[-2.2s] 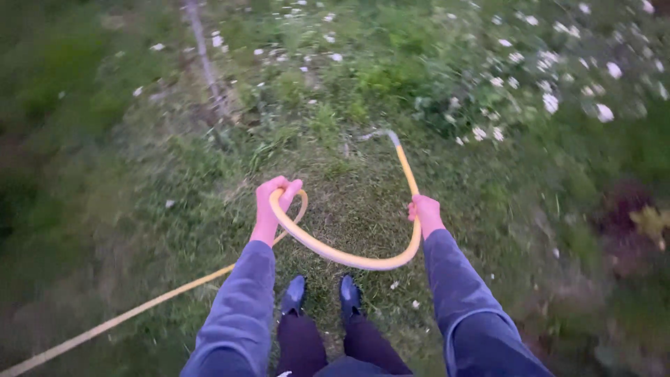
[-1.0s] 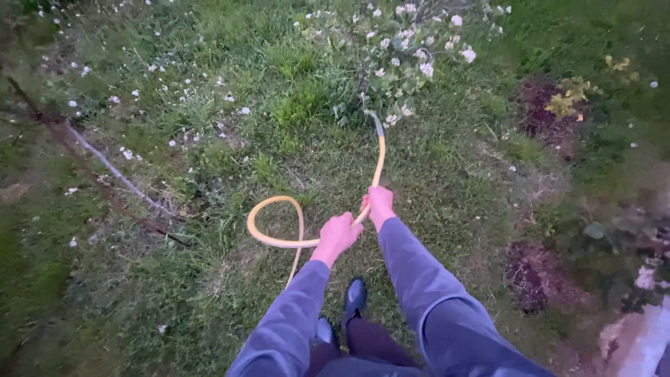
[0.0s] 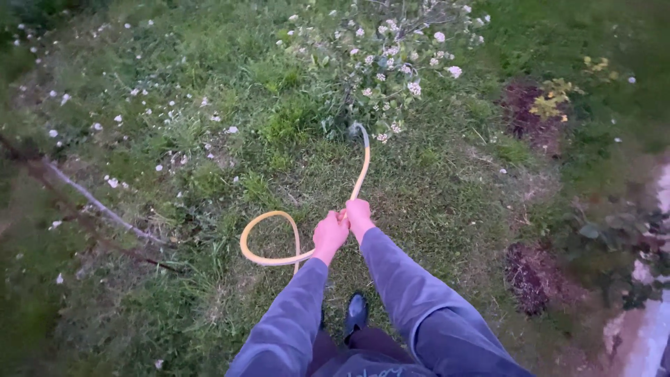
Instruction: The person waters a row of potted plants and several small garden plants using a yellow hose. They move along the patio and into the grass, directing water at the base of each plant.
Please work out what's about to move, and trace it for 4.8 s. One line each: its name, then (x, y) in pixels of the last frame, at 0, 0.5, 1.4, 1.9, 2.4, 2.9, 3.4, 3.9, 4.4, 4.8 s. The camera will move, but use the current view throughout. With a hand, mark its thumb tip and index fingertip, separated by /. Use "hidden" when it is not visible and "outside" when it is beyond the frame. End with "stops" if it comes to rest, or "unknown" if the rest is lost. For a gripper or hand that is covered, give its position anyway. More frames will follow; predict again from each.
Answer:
yellow garden hose: (355, 194) (332, 194) (327, 193) (324, 197) (329, 196) (330, 196) (327, 197) (327, 195) (327, 191) (327, 189)
left hand: (348, 220)/(341, 222) (321, 219)/(317, 224) (312, 218)/(316, 211) (311, 222)/(314, 216) (314, 220)/(318, 215) (316, 219)/(319, 216) (314, 221)/(317, 218) (313, 219)/(318, 213) (312, 226)/(310, 207) (315, 229)/(307, 213)
right hand: (342, 207)/(344, 207) (321, 206)/(325, 207) (324, 206)/(328, 206) (322, 208)/(326, 208) (325, 211)/(330, 212) (327, 210)/(330, 210) (322, 211)/(325, 210) (321, 209)/(325, 206) (315, 208)/(325, 203) (312, 214)/(324, 204)

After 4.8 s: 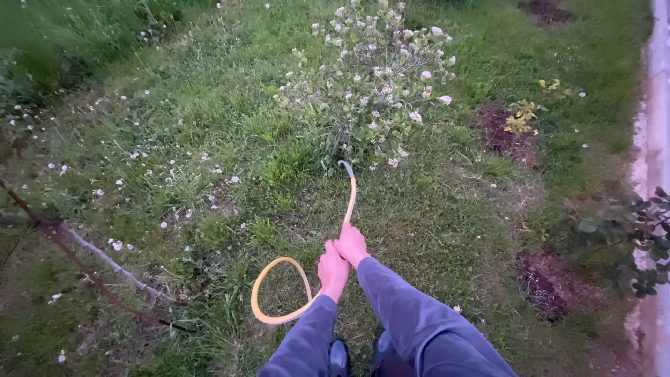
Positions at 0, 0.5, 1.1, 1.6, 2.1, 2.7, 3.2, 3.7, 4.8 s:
left hand: (343, 257)/(332, 243) (345, 261)/(334, 239) (343, 260)/(340, 243) (344, 260)/(342, 246) stops

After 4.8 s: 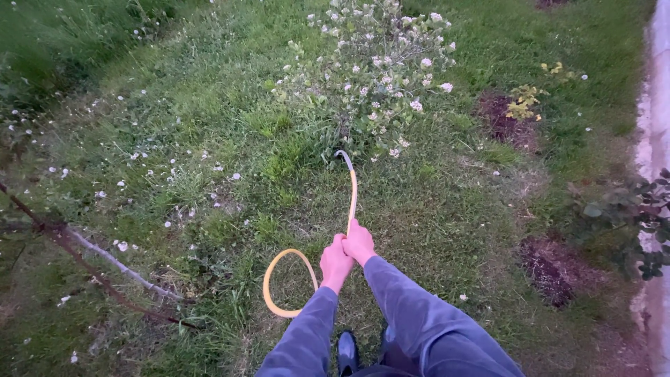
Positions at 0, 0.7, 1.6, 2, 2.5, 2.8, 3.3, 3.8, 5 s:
yellow garden hose: (352, 214) (353, 214) (356, 217) (358, 218) (365, 217) (366, 217) (369, 213) stops
left hand: (349, 249)/(348, 240) (349, 251)/(348, 241) (351, 253)/(350, 242) (354, 255)/(351, 242) (357, 255)/(355, 242) (358, 253)/(357, 241) (358, 251)/(359, 240) (364, 250)/(360, 238) (361, 249)/(360, 255)
right hand: (344, 238)/(351, 229) (344, 238)/(352, 230) (347, 241)/(354, 233) (348, 241)/(357, 232) (353, 241)/(362, 232) (354, 240)/(363, 232) (355, 239)/(364, 230) stops

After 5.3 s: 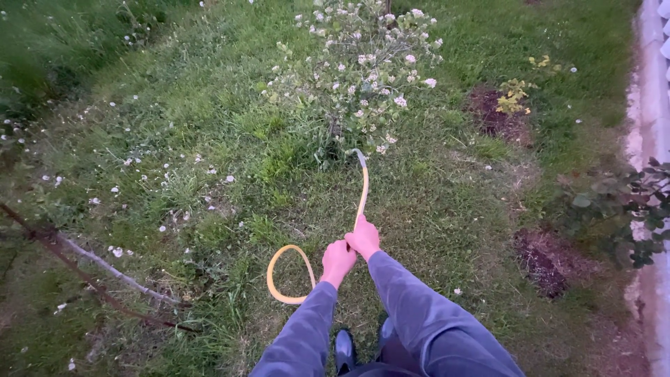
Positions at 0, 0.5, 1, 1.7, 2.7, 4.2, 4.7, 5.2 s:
yellow garden hose: (361, 209) (363, 209) (362, 209) (361, 209) (351, 215) (343, 213) stops
left hand: (351, 248)/(352, 253) (352, 248)/(352, 253) (351, 249)/(351, 253) (351, 249)/(351, 254) (341, 253)/(342, 259) stops
right hand: (351, 237)/(358, 225) (353, 236)/(360, 224) (352, 237)/(359, 225) (351, 237)/(359, 225) (342, 243)/(349, 231) (338, 241)/(344, 227) stops

